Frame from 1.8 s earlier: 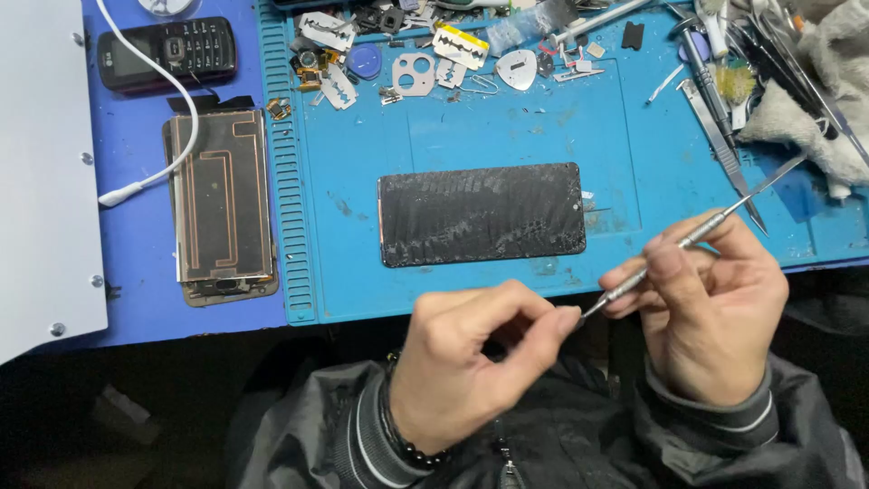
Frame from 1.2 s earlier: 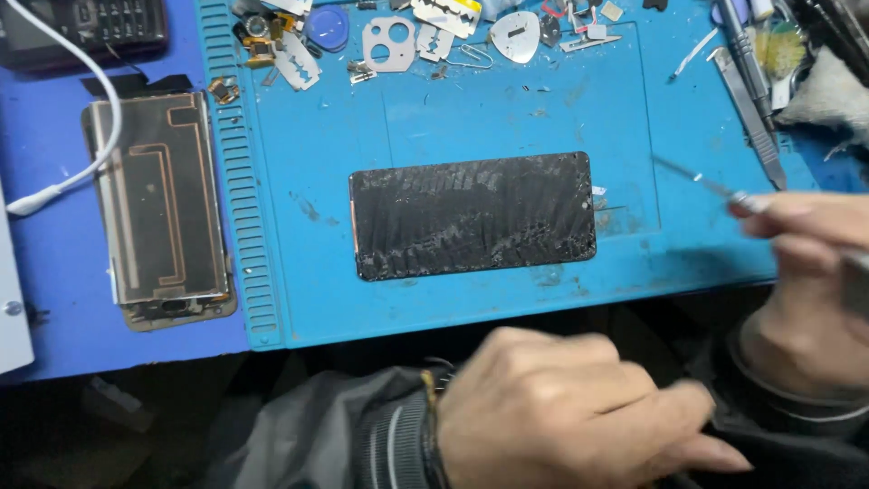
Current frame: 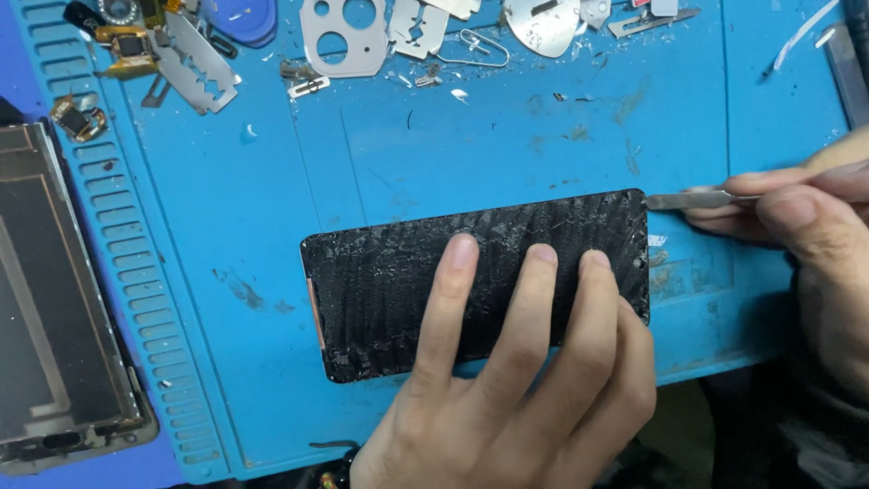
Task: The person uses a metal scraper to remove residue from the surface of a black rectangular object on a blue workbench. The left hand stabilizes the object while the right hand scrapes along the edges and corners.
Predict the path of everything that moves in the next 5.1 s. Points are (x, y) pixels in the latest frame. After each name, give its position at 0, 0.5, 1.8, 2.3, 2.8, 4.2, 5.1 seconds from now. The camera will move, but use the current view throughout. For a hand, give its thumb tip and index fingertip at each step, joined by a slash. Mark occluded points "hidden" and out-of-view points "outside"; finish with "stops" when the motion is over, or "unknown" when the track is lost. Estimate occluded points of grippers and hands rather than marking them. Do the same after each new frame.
left hand: (584, 324)/(621, 309) (584, 327)/(617, 314) (594, 334)/(617, 334) (593, 330)/(619, 329) (595, 337)/(629, 325) (598, 332)/(636, 313) (594, 334)/(636, 317)
right hand: (792, 192)/(750, 185) (804, 182)/(760, 174) (749, 191)/(717, 182) (761, 188)/(727, 186) (752, 190)/(732, 181) (747, 183)/(729, 179) (760, 180)/(737, 181)

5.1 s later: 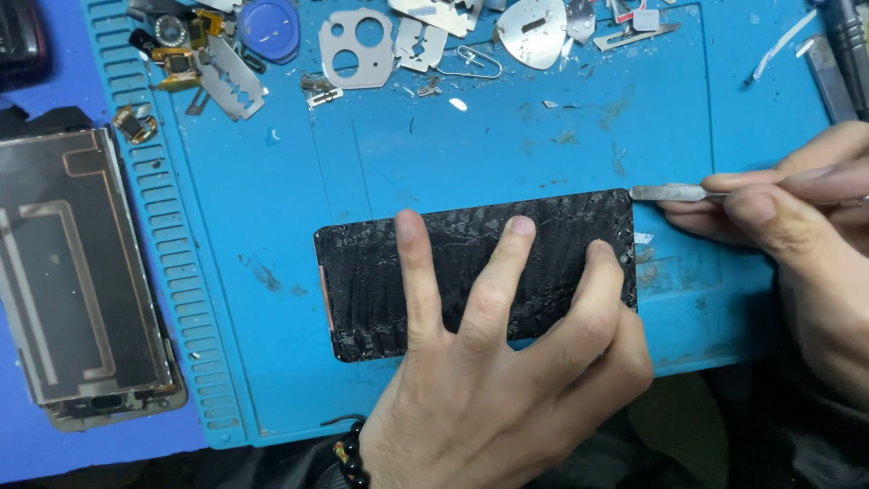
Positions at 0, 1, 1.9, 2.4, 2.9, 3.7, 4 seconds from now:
left hand: (590, 329)/(625, 310) (607, 331)/(617, 328) (585, 331)/(611, 327) (604, 333)/(613, 318) (580, 331)/(611, 315) (591, 338)/(611, 323) (603, 348)/(612, 332)
right hand: (752, 187)/(732, 189) (732, 194)/(703, 189) (738, 192)/(708, 189) (732, 194)/(699, 187) (732, 192)/(718, 191) (729, 194)/(699, 189) (735, 191)/(706, 191)

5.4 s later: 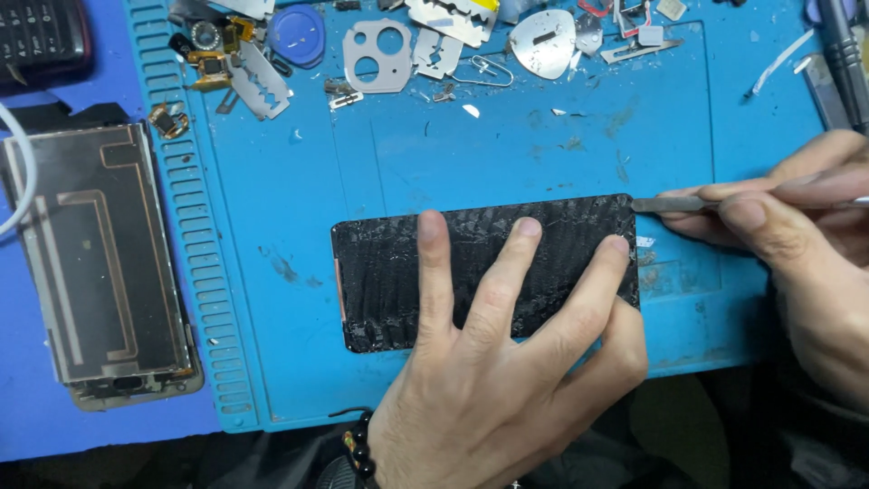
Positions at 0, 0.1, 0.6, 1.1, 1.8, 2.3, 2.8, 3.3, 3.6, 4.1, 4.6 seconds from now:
metal scraper tool: (804, 204) (804, 201) (806, 206) (804, 205) (807, 206) (807, 204) (807, 194) (807, 190) (818, 189) stops
left hand: (609, 333)/(624, 306) (610, 333)/(638, 317) (599, 328)/(627, 312) stops
right hand: (737, 197)/(722, 204) (731, 199)/(699, 199) (729, 206)/(701, 202) (733, 197)/(719, 204) (725, 198)/(702, 204) (734, 196)/(730, 196) (745, 188)/(763, 170) (739, 185)/(702, 197) (751, 183)/(754, 176) (727, 184)/(697, 192) (732, 188)/(695, 188)

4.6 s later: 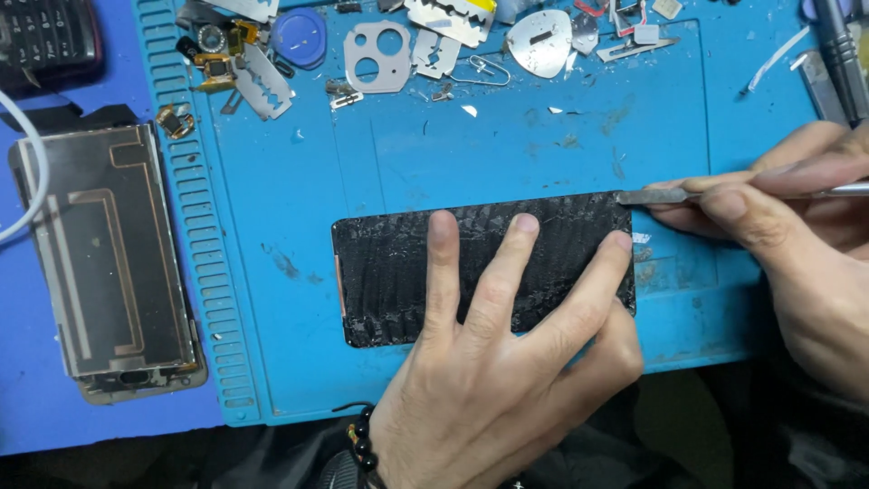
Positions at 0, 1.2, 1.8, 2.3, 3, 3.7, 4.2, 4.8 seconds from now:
left hand: (600, 326)/(615, 307) (596, 320)/(623, 295) (599, 323)/(625, 288) (593, 320)/(615, 298) (596, 323)/(607, 305) stops
right hand: (721, 190)/(687, 190) (720, 200)/(690, 197) (711, 197)/(697, 190) (712, 200)/(695, 190) (703, 191)/(675, 192) (714, 196)/(687, 196) (721, 192)/(722, 189) (716, 190)/(692, 184)

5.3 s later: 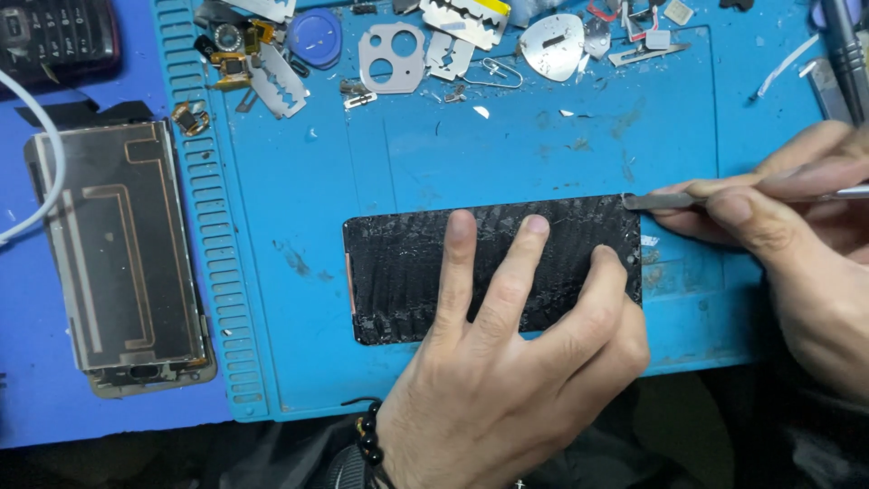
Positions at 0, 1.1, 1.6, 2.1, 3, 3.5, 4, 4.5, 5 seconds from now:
metal scraper tool: (804, 196) (802, 197) (806, 200) (800, 194) (794, 191) (799, 187) (813, 147) (805, 107) (809, 121)
left hand: (612, 328)/(629, 298) (622, 332)/(600, 326) (619, 339)/(598, 330) (623, 338)/(601, 325) (620, 333)/(605, 324) (626, 333)/(610, 321) (622, 336)/(606, 330) (619, 326)/(632, 308) (615, 334)/(626, 322)
right hand: (722, 197)/(699, 193) (728, 194)/(717, 194) (719, 200)/(692, 198) (719, 196)/(701, 189) (716, 187)/(708, 190) (715, 189)/(685, 186) (763, 157)/(734, 166) (735, 129)/(727, 137) (743, 138)/(807, 74)

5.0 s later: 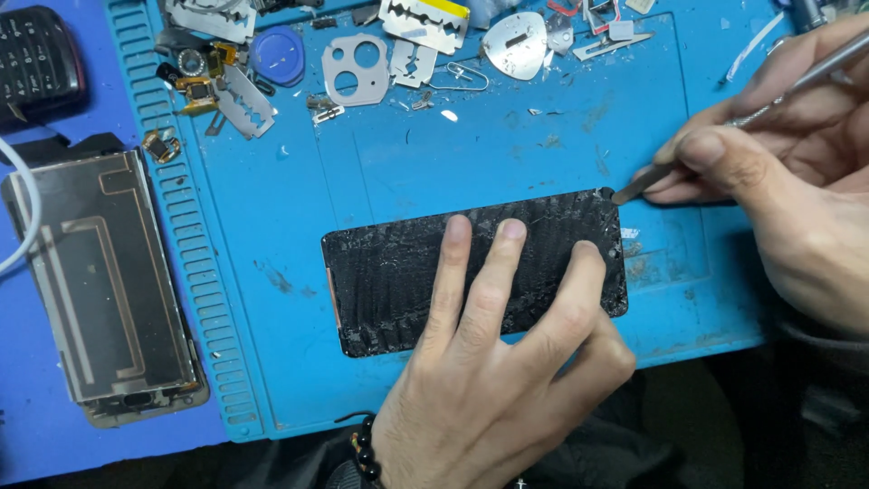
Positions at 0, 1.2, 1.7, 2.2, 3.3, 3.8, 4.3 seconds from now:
left hand: (591, 333)/(598, 320) (597, 333)/(593, 327) (598, 330)/(586, 329) (602, 329)/(586, 329) (576, 340)/(586, 331) (581, 338)/(589, 334) (582, 347)/(581, 328)
right hand: (702, 131)/(756, 65) (703, 136)/(761, 78) (709, 135)/(757, 79) (704, 135)/(723, 115) (704, 136)/(738, 97) (704, 135)/(755, 77) (719, 120)/(694, 148)

